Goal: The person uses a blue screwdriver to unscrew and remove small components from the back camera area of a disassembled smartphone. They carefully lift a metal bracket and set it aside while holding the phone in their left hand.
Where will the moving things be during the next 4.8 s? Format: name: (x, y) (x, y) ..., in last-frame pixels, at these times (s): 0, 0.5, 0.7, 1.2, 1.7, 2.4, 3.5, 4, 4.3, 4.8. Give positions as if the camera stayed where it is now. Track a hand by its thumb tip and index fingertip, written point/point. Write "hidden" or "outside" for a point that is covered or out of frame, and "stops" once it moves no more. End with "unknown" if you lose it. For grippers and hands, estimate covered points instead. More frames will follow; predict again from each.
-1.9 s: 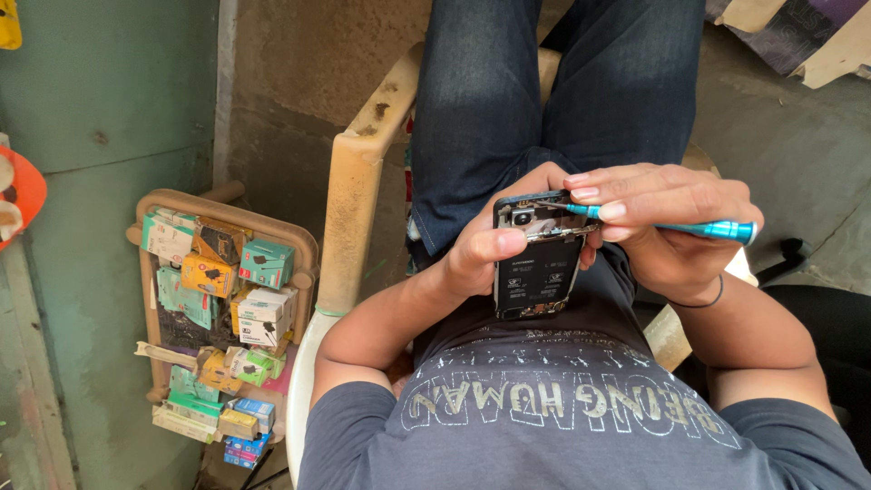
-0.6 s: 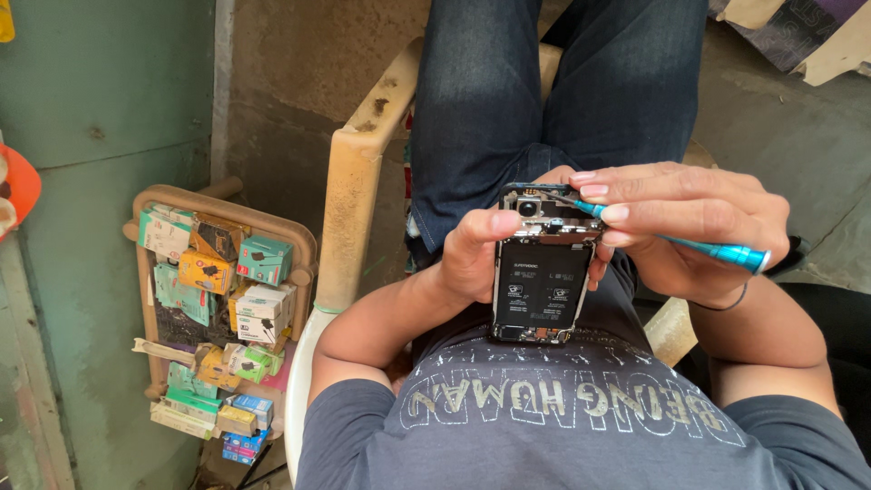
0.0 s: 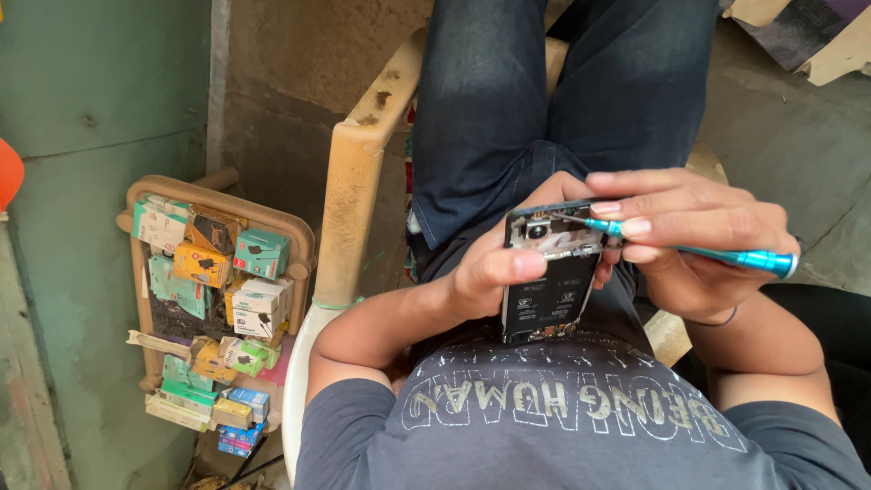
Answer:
blue screwdriver: (674, 244) (659, 221) (658, 218) (656, 211) (655, 215) (671, 222) (667, 234) (660, 230) (664, 229) (692, 210)
left hand: (532, 257)/(592, 225) (547, 278)/(592, 228) (546, 278)/(590, 227) (539, 269)/(587, 225) (522, 253)/(583, 228) (524, 256)/(590, 234) (517, 249)/(586, 235) (510, 246)/(586, 232) (514, 246)/(591, 232) (539, 256)/(600, 239)
right hand: (627, 233)/(646, 220) (644, 226)/(638, 214) (643, 229)/(638, 211) (641, 223)/(635, 210) (632, 224)/(629, 206) (651, 228)/(646, 211) (625, 241)/(634, 214) (614, 241)/(627, 213) (629, 247)/(634, 217) (641, 273)/(637, 240)

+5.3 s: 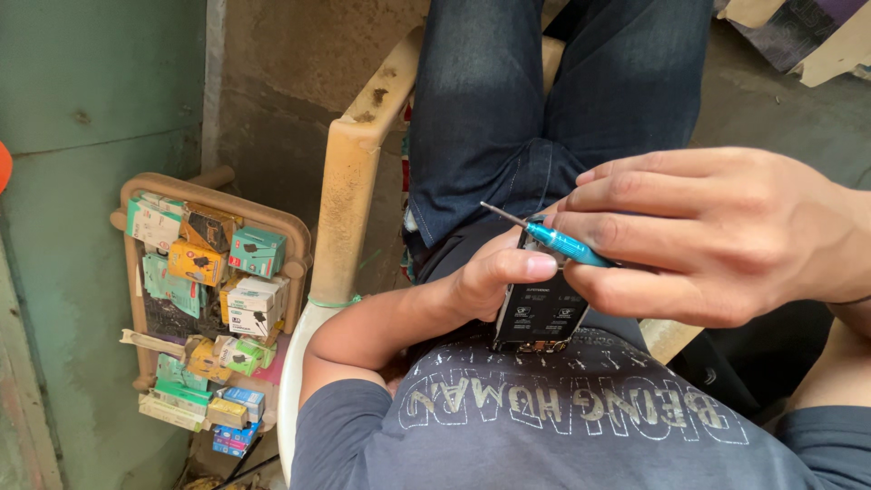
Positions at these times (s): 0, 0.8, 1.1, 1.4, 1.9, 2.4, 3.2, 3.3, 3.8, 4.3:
disassembled smartphone: (544, 290) (550, 289) (551, 287) (553, 288) (556, 291) (558, 249) (567, 228) (567, 228) (534, 237) (524, 236)
blue screwdriver: (572, 248) (680, 80) (655, 103) (654, 114) (664, 116) (697, 63) (703, 48) (706, 47) (725, 83) (737, 119)
tiny metal phone component: hidden (607, 160) (597, 175) (603, 185) (619, 185) (650, 117) (663, 88) (665, 89) (670, 143) (655, 199)
left hand: (543, 261)/(601, 223) (519, 239)/(598, 255) (519, 240)/(601, 229) (526, 250)/(604, 221) (531, 262)/(612, 228) (509, 228)/(602, 197) (540, 262)/(623, 173) (539, 265)/(623, 173) (500, 263)/(591, 175) (480, 250)/(572, 163)
right hand: (593, 277)/(588, 254) (626, 152)/(669, 125) (620, 171)/(652, 135) (623, 182)/(657, 160) (641, 183)/(672, 157) (670, 118)/(707, 114) (682, 88)/(716, 93) (684, 89)/(718, 93) (696, 146)/(732, 140) (685, 202)/(736, 181)

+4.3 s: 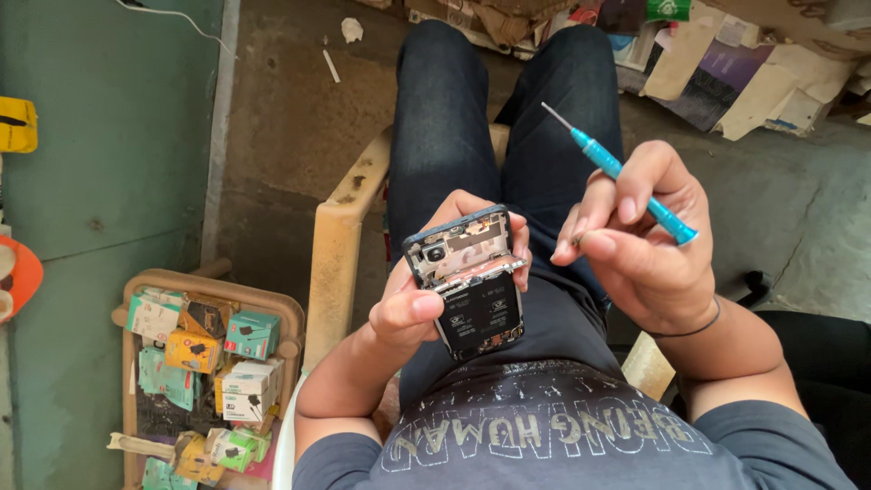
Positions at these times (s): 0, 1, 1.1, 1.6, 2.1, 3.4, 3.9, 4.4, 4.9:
blue screwdriver: (619, 173) (587, 187) (585, 187) (577, 189) (576, 189) (621, 159) (640, 159) (643, 171) (624, 136)
tiny metal phone component: (576, 241) (562, 243) (561, 243) (557, 245) (558, 247) (559, 208) (560, 202) (553, 192) (551, 191)
left hand: (432, 297)/(505, 221) (437, 292)/(512, 223) (438, 291)/(513, 223) (438, 291)/(512, 225) (440, 289)/(513, 223) (434, 315)/(538, 222) (438, 311)/(540, 212) (443, 298)/(533, 205) (442, 299)/(534, 208)
right hand: (598, 240)/(633, 219) (586, 239)/(608, 212) (585, 238)/(606, 212) (581, 237)/(595, 212) (579, 238)/(594, 213) (578, 215)/(615, 201) (576, 207)/(620, 194) (563, 199)/(602, 196) (568, 191)/(611, 170)

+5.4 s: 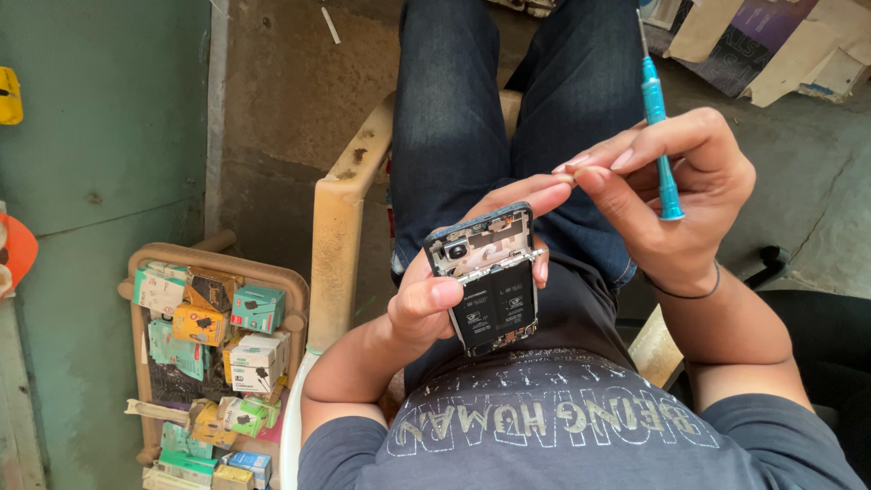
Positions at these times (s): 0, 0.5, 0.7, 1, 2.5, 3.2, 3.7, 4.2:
disassembled smartphone: (487, 279) (485, 279) (489, 280) (490, 280) (516, 312) stops
blue screwdriver: (656, 116) (644, 113) (653, 110) (650, 107) (638, 292) (624, 309) (597, 313) (628, 310)
left hand: (449, 282)/(548, 185) (446, 289)/(550, 198) (449, 297)/(555, 196) (447, 301)/(557, 206) (488, 286)/(581, 238) (501, 292)/(589, 238) (502, 294)/(588, 230) (516, 297)/(587, 253)
right hand: (589, 166)/(633, 152) (584, 174)/(629, 150) (584, 174)/(629, 151) (586, 178)/(627, 152) (651, 358)/(599, 289) (615, 369)/(578, 301) (548, 349)/(514, 306) (619, 343)/(588, 302)

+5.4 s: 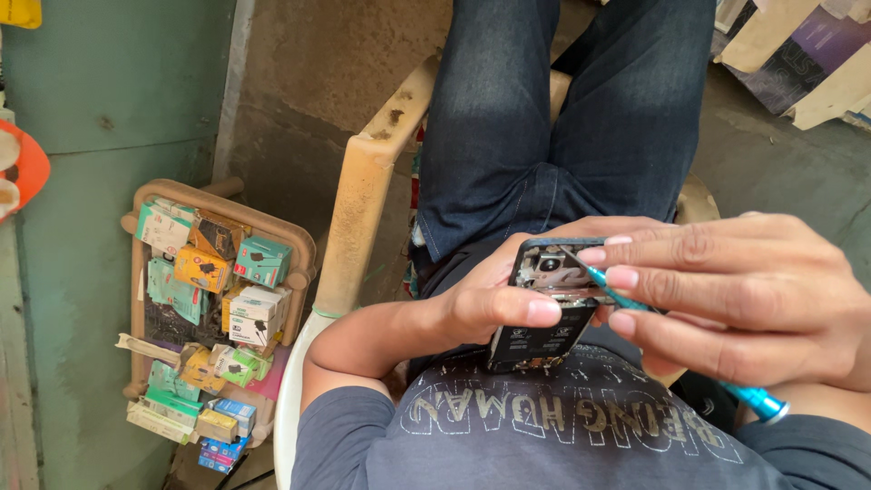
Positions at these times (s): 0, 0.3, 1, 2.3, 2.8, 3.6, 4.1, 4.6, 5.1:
disassembled smartphone: (550, 305) (562, 291) (570, 294) (542, 295) (546, 296) (543, 290) stops
blue screwdriver: (671, 331) (672, 352) (709, 366) (653, 319) (665, 320) (661, 302) (682, 297) (643, 308) (631, 313)
left hand: (545, 310)/(638, 239) (549, 334)/(642, 246) (557, 350)/(634, 240) (541, 281)/(615, 245) (539, 276)/(614, 246) (541, 274)/(614, 237) (535, 275)/(613, 239) (541, 273)/(619, 236) (549, 274)/(633, 222)
right hand: (626, 362)/(631, 318) (619, 371)/(631, 335) (676, 401)/(671, 346) (612, 328)/(610, 294) (623, 330)/(622, 295) (616, 304)/(620, 271) (666, 333)/(642, 272) (605, 315)/(609, 274) (590, 322)/(598, 277)

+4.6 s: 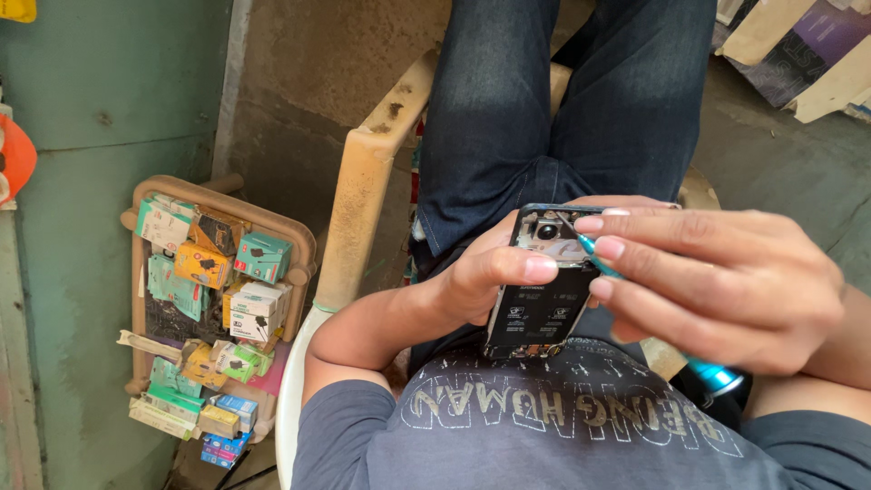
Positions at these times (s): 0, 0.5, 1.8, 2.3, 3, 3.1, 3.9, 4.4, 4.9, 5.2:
disassembled smartphone: (544, 282) (544, 280) (546, 281) (544, 281) (544, 282) (544, 283) (498, 288) (492, 300) (489, 283) (492, 281)
blue screwdriver: (642, 301) (630, 306) (644, 304) (656, 299) (679, 122) (597, 152) (548, 195) (520, 219) stops
tiny metal phone component: (674, 206) (670, 206) (673, 203) (675, 203) (665, 198) (665, 198) (572, 185) (558, 200) (553, 189) (555, 191)
left hand: (541, 266)/(620, 228) (549, 267)/(634, 215) (547, 265)/(620, 224) (541, 265)/(622, 223) (512, 239)/(635, 210) (515, 248)/(631, 216) (463, 256)/(561, 207) (453, 268)/(547, 234) (448, 242)/(546, 223) (448, 237)/(548, 231)
right hand: (605, 308)/(609, 267) (590, 316)/(598, 270) (601, 312)/(610, 264) (619, 319)/(615, 273) (644, 153)/(645, 157) (603, 184)/(606, 182) (562, 235)/(555, 227) (564, 253)/(570, 234) (573, 264)/(571, 244) (572, 268)/(569, 246)

